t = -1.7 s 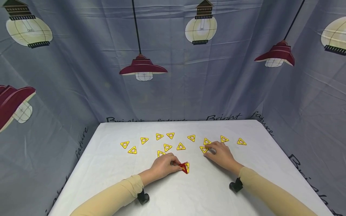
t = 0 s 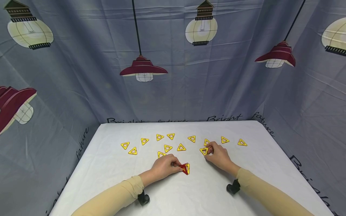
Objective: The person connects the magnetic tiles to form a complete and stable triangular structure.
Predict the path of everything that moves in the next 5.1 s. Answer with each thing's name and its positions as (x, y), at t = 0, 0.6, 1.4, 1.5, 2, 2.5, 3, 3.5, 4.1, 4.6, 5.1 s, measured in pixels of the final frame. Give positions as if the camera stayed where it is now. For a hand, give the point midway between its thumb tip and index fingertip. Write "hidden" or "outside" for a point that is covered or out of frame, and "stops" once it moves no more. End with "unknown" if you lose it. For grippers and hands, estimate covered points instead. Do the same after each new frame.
yellow and red triangular magnetic tile: (204, 151) (205, 151) (203, 155) (203, 155) (203, 158) (196, 164) (191, 167) stops
right hand: (210, 152) (210, 153) (204, 157) (204, 158) (205, 160) (198, 166) (194, 168) stops

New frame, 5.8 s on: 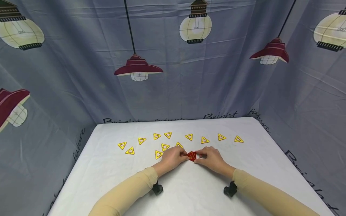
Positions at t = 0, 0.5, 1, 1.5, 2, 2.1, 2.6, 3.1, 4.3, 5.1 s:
red and yellow three-tile pyramid assembly: (191, 156) (192, 151) stops
yellow and red triangular magnetic tile: (194, 155) (196, 150) stops
yellow and red triangular magnetic tile: (130, 151) (130, 151) (130, 151) (130, 151) (130, 151) (130, 151) (130, 151) (130, 151) (142, 166) (169, 175)
left hand: (191, 158) (192, 152) (193, 149) (191, 150) (181, 153) (177, 153) (157, 159) (138, 160) (147, 176) (172, 186)
right hand: (198, 158) (200, 152) (201, 149) (205, 151) (209, 155) (209, 156) (209, 160) (209, 160) (209, 160) (215, 151)

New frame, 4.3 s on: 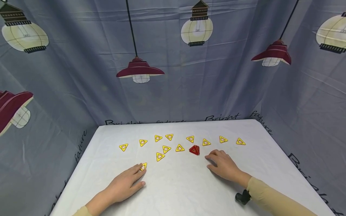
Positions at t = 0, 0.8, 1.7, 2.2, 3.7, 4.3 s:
yellow and red triangular magnetic tile: (143, 167) (170, 177) (172, 175) (172, 175) hidden (171, 174)
left hand: (148, 177) (173, 189) (176, 188) (176, 187) unknown
right hand: (210, 163) (217, 153) (244, 140) (245, 142) (242, 144) (240, 147)

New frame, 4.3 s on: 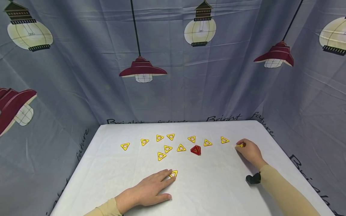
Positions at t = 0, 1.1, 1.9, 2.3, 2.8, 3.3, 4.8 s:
yellow and red triangular magnetic tile: (173, 174) (173, 174) (179, 173) (181, 171) stops
yellow and red triangular magnetic tile: (240, 146) (226, 156) (206, 168) (199, 169) (192, 169) (187, 169) (187, 171)
left hand: (177, 188) (177, 187) (184, 185) (187, 183) (189, 183) (189, 183) (136, 143)
right hand: (241, 148) (228, 158) (207, 170) (200, 170) (193, 171) (190, 170) (190, 172)

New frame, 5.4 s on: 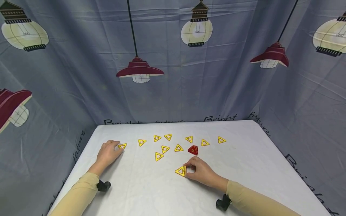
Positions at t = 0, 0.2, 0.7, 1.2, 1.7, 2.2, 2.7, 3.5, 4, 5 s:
yellow and red triangular magnetic tile: (123, 146) (123, 146) (123, 147) (127, 150) (141, 162) (156, 175) (158, 175) (161, 172) (164, 173) (167, 174)
left hand: (123, 147) (123, 147) (124, 148) (128, 152) (142, 163) (157, 176) (160, 176) (162, 173) (167, 175) (171, 175)

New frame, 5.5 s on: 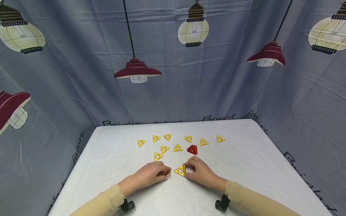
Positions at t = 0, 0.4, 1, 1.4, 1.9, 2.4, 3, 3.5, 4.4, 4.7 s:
yellow and red triangular magnetic tile: (167, 172) (171, 165) (178, 165) (179, 166) (179, 167) (178, 167) (178, 166) (182, 166) (185, 166) (185, 166)
left hand: (173, 175) (176, 167) (180, 168) (181, 169) (182, 169) (181, 171) (182, 170) (181, 168) (173, 159) (161, 153)

